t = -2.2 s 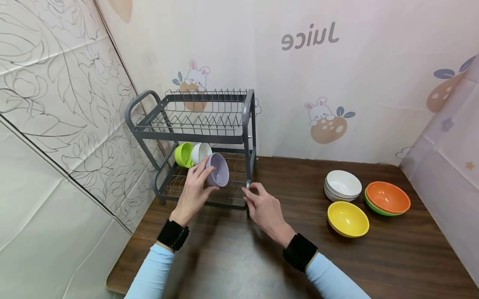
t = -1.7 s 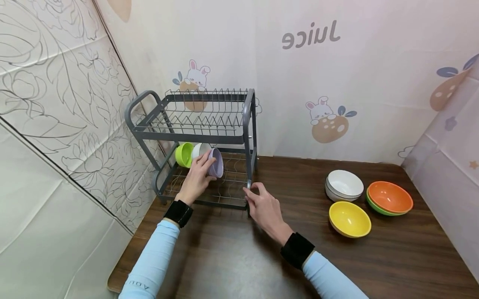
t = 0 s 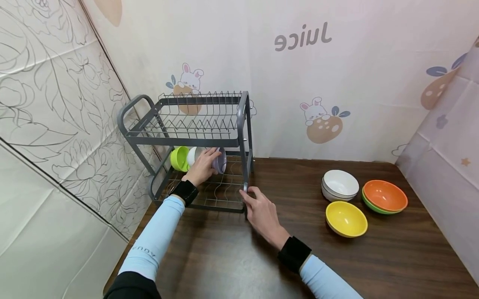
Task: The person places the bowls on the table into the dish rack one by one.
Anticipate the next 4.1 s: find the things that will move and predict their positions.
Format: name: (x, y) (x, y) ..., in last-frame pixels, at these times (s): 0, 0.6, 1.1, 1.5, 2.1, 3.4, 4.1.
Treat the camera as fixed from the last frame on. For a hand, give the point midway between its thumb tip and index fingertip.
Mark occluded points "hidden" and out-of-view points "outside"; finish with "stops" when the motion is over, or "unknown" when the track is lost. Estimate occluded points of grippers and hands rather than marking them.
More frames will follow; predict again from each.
left hand: (226, 163) (226, 163) (232, 171) (264, 201) (290, 210) (325, 198) (326, 191)
right hand: (249, 197) (249, 197) (262, 201) (273, 212) (291, 215) (345, 196) (347, 198)

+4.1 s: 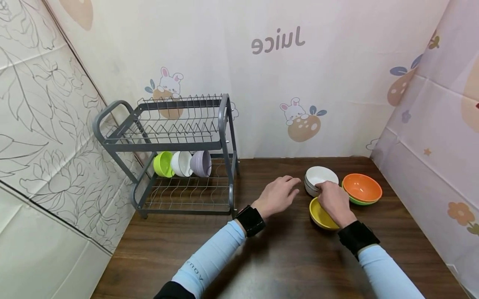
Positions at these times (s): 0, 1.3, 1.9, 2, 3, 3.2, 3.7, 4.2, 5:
white ribbed bowl: (321, 178) (323, 175) (311, 176) (308, 175) (289, 174) (285, 174) (280, 176) (269, 177) (240, 185)
left hand: (308, 187) (300, 178) (295, 174) (295, 173) (286, 173) (285, 175) (282, 180) (274, 184) (249, 194)
right hand: (328, 192) (331, 186) (321, 188) (317, 188) (301, 190) (297, 191) (292, 194) (285, 193) (268, 191)

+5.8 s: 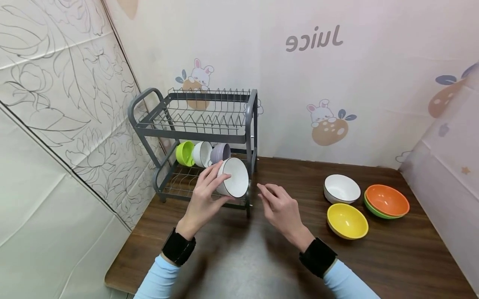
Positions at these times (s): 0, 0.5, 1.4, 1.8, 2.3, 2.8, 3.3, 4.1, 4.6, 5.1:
white ribbed bowl: (233, 178) (227, 171) (233, 164) (238, 161) (241, 159) (246, 157) (242, 160) stops
left hand: (238, 189) (234, 182) (243, 171) (248, 166) (252, 163) (257, 162) (252, 160) (254, 161) (250, 169) (267, 201)
right hand: (266, 192) (260, 192) (257, 193) (258, 195) (257, 196) (255, 197) (255, 197) (254, 198) (263, 199) (272, 205)

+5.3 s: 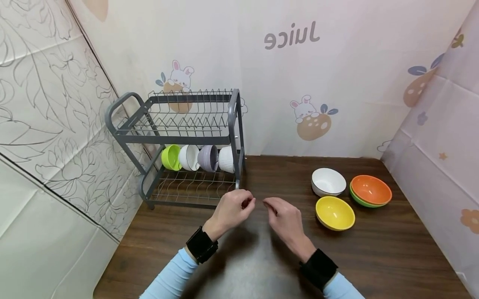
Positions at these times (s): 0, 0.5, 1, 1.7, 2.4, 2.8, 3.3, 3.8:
left hand: (260, 203) (273, 201) (307, 196) (333, 193) (335, 195) (334, 195) (336, 188) (332, 182)
right hand: (273, 204) (366, 194) (383, 203) (372, 201) (371, 201) (373, 201) (379, 199) (369, 195)

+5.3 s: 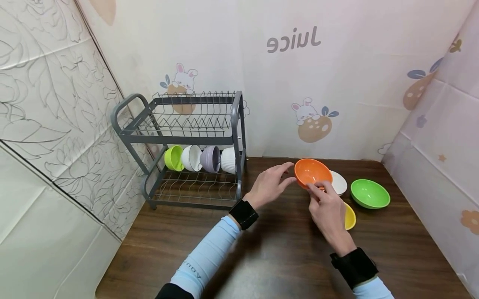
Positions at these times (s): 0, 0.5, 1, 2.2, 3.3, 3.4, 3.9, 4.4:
orange bowl: (313, 174) (304, 172) (299, 171) (279, 173) (241, 183) (237, 184) (221, 185) (197, 185)
left hand: (303, 173) (298, 171) (298, 174) (285, 181) (249, 193) (245, 195) (228, 196) (205, 194)
right hand: (317, 189) (309, 187) (303, 186) (291, 186) (258, 191) (256, 191) (251, 192) (246, 194)

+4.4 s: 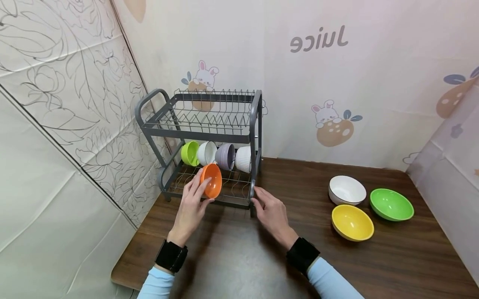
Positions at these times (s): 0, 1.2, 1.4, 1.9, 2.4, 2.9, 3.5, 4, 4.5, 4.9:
orange bowl: (211, 181) (178, 174) stops
left hand: (218, 191) (187, 181) (188, 181) (187, 181) (186, 183) (185, 182) (191, 179) (254, 202) (276, 213) (301, 213)
right hand: (260, 194) (257, 196) (257, 197) (256, 197) (256, 197) (256, 197) (259, 196) (276, 206) (287, 212) (330, 221)

